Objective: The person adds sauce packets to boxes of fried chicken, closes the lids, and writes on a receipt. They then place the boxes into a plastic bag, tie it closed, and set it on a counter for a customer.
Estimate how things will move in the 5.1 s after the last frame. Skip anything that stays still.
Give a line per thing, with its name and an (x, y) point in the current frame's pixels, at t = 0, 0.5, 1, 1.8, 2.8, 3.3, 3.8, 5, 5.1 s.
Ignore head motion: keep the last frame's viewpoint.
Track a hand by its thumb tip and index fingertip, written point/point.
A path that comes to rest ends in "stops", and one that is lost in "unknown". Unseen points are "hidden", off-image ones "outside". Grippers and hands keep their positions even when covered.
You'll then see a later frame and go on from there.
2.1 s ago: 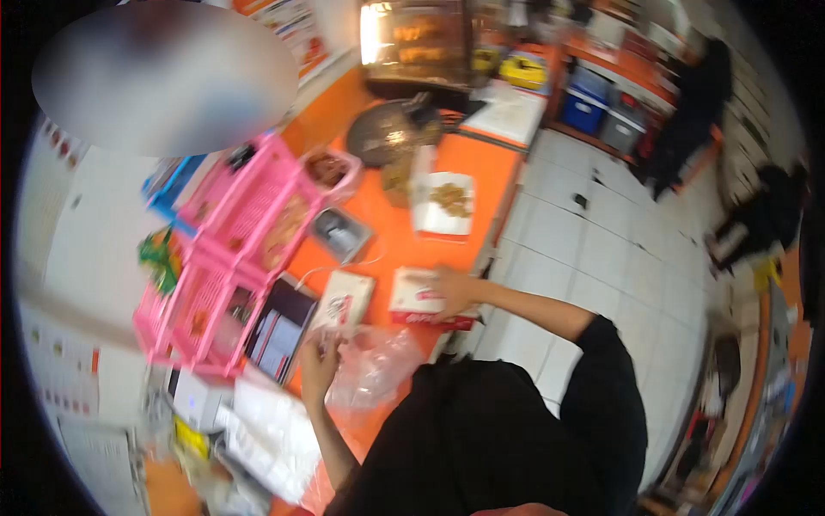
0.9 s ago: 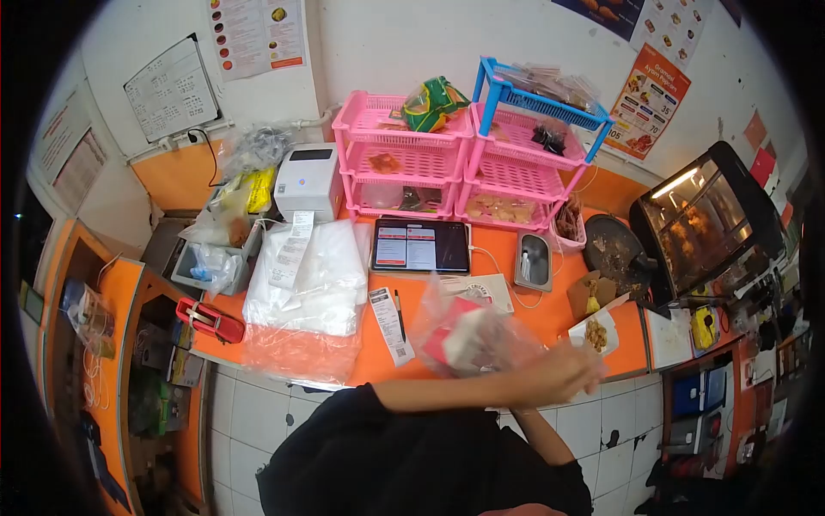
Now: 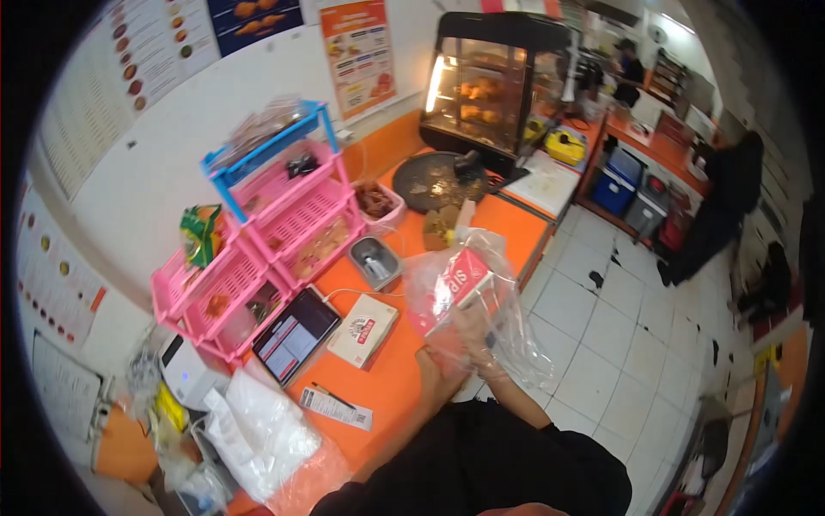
red and white chicken box: (454, 292) (467, 282) (416, 348) (401, 370) (417, 349) (433, 339) (401, 377) (420, 381) (420, 381)
clear plastic bag: (474, 310) (504, 315) (462, 355) (432, 372) (441, 343) (454, 335) (417, 360) (397, 377) (398, 377)
left hand: (466, 358)/(448, 347) (506, 421)/(510, 419) (518, 351)/(525, 323) (400, 371)/(372, 334) (392, 377)/(396, 385) (426, 378)/(422, 374) (465, 325)/(458, 318) (311, 364)/(306, 363) (309, 375)/(304, 375)
right hand: (456, 313)/(469, 297) (476, 304)/(497, 292) (463, 361)/(481, 342) (424, 356)/(435, 330) (415, 370)/(417, 338) (430, 358)/(441, 306) (413, 396)/(398, 356) (394, 378)/(382, 371) (387, 333)/(373, 343)

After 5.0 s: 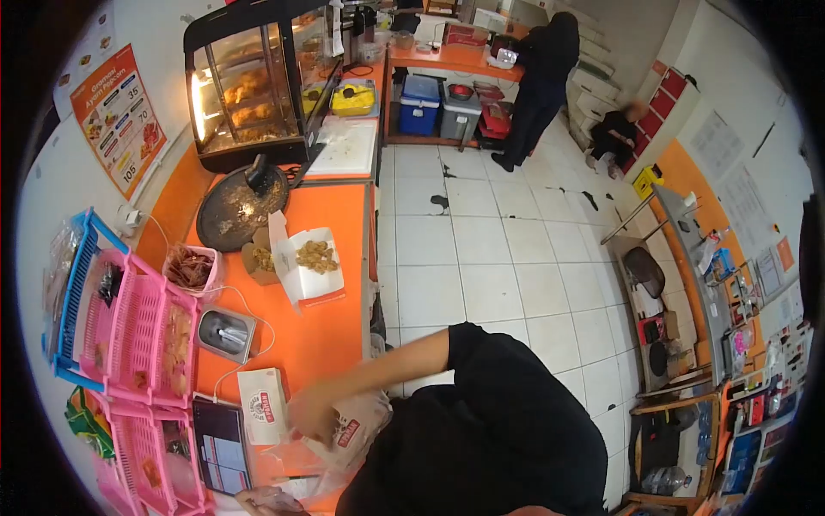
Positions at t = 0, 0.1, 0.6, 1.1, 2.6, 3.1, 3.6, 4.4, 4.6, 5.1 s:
red and white chicken box: (262, 405) (262, 405) (268, 412) (276, 413) (325, 450) (338, 449) (326, 428) stops
clear plastic bag: (329, 445) (329, 445) (335, 444) (342, 450) (325, 464) (319, 486) (316, 476) (304, 483) (307, 472) (325, 427)
printed paper receipt: (299, 488) (299, 488) (299, 488) (299, 488) (299, 488) (299, 488) (299, 488) (326, 486) (317, 509) (315, 439)
left hand: (256, 495)/(252, 493) (266, 507)/(261, 504) (282, 502)/(276, 504) (303, 504)/(296, 507) (283, 491)/(277, 493) (289, 512)/outside outside (272, 511)/(284, 509) (282, 508)/(279, 498) (308, 484)/(283, 466)
right hand: (327, 443)/(312, 440) (285, 417)/(282, 429) (288, 418)/(259, 432) (285, 429)/(271, 446) (358, 465)/(303, 455) (363, 474)/(315, 469) (376, 392)/(368, 366) (340, 482)/(336, 481) (333, 500)/(325, 499) (284, 425)/(280, 421)

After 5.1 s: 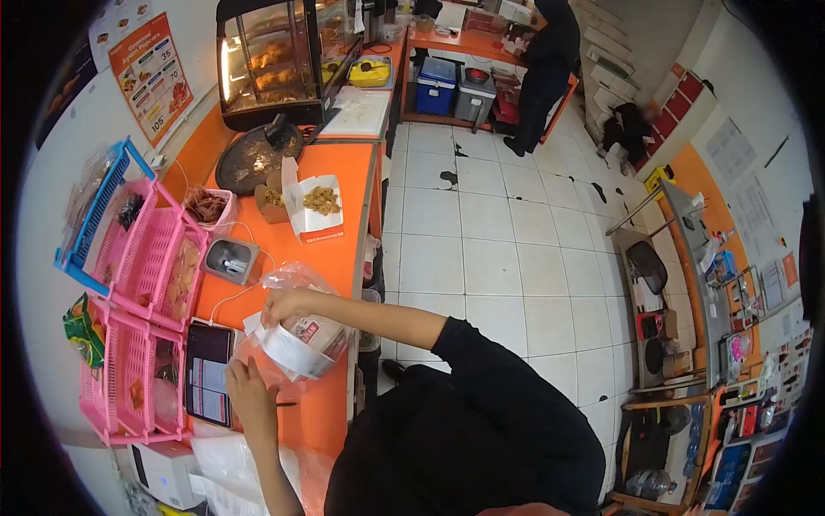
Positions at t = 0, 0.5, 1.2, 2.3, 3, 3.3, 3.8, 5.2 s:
clear plastic bag: (299, 329) (297, 324) (305, 326) (300, 336) (288, 331) (260, 334) (264, 340) (297, 348)
printed paper receipt: (291, 351) (305, 338) (290, 348) (302, 346) (293, 343) (259, 344) hidden hidden
left hand: (273, 385)/(253, 360) (274, 388)/(275, 384) (318, 397)/(313, 388) (312, 410)/(308, 407) (261, 386)/(261, 377) (196, 350)/(197, 353) (266, 351)/(206, 309) (309, 359)/(303, 353)
right hand: (264, 328)/(262, 326) (293, 343)/(287, 348) (301, 333)/(289, 326) (325, 357)/(286, 348) (325, 349)/(279, 325) (332, 277)/(317, 274) (258, 342)/(246, 335) (231, 270)/(231, 270)

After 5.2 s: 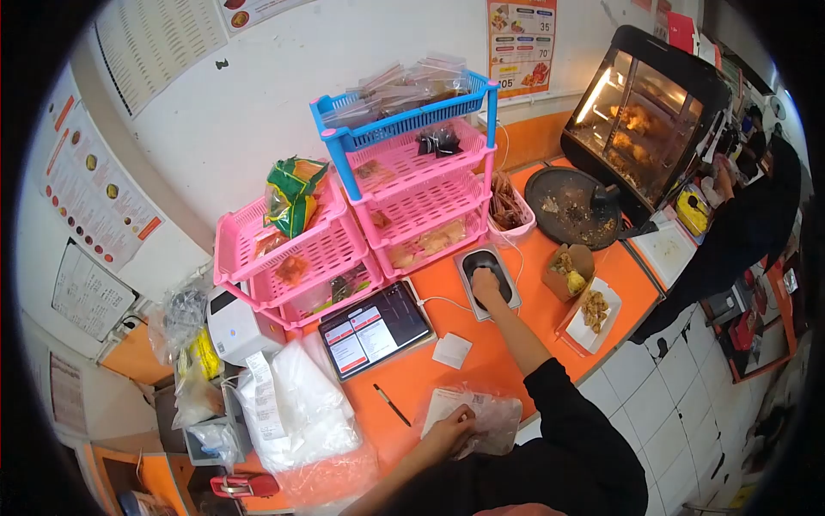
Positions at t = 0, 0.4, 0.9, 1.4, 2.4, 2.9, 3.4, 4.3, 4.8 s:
red and white chicken box: (474, 422) (474, 422) (474, 422) (474, 422) (474, 422) (474, 422) (474, 422) (474, 422) (431, 421)
clear plastic bag: (474, 421) (469, 424) (471, 416) (470, 424) (478, 437) (481, 442) (485, 436) (483, 432) (415, 486)
white zip tie: hidden (485, 274) (493, 416) (481, 421) hidden hidden hidden hidden hidden
left hand: (472, 437)/(473, 429) (466, 443)/(476, 426) (474, 425)/(472, 414) (470, 428)/(467, 417) (474, 430)/(475, 425) (492, 431)/(491, 426) (492, 427)/(489, 422) (484, 428)/(475, 421) outside
right hand: (478, 280)/(478, 279) (483, 279)/(482, 278) (496, 424)/(492, 425) (491, 420)/(487, 419) (490, 419)/(488, 414) (486, 418)/(480, 413) (479, 413)/(478, 412) (692, 445)/(671, 457) (504, 457)/(480, 444)

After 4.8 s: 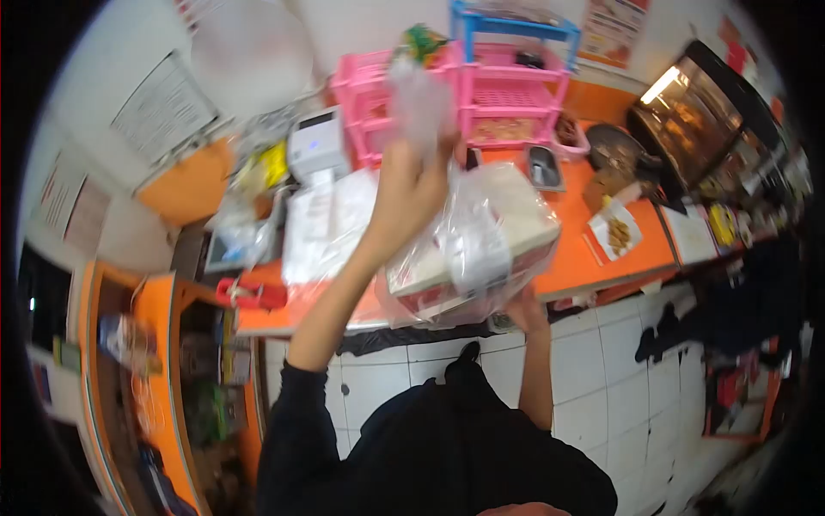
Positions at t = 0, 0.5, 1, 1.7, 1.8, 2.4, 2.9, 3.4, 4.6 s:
red and white chicken box: (477, 292) (228, 388) (197, 363) (137, 350) (135, 351) (104, 355) (96, 344) (76, 328) (83, 292)
red and white chicken box: (474, 232) (220, 319) (191, 343) (148, 359) (146, 360) (118, 356) (111, 355) (87, 340) (84, 287)
clear plastic bag: (464, 232) (188, 369) (168, 364) (122, 359) (120, 360) (94, 361) (88, 352) (67, 332) (72, 289)
printed paper receipt: (473, 248) (180, 362) (163, 360) (119, 360) (116, 361) (91, 360) (85, 353) (66, 332) (72, 286)
white zip tie: hidden (113, 307) (112, 336) (89, 353) (88, 354) (71, 353) (69, 353) (47, 324) hidden
left hand: (454, 139)/(456, 156) (95, 315)/(112, 324) (102, 347)/(113, 346) (84, 365)/(94, 365) (84, 366)/(94, 367) (66, 360)/(73, 361) (63, 359)/(71, 360) (39, 330)/(47, 332) (83, 306)/(68, 305)
right hand: (526, 287)/(507, 270) (238, 380)/(228, 353) (198, 355)/(196, 353) (135, 345)/(140, 350) (133, 348)/(137, 352) (103, 351)/(108, 354) (95, 341)/(98, 346) (83, 326)/(82, 330) (86, 282)/(76, 276)

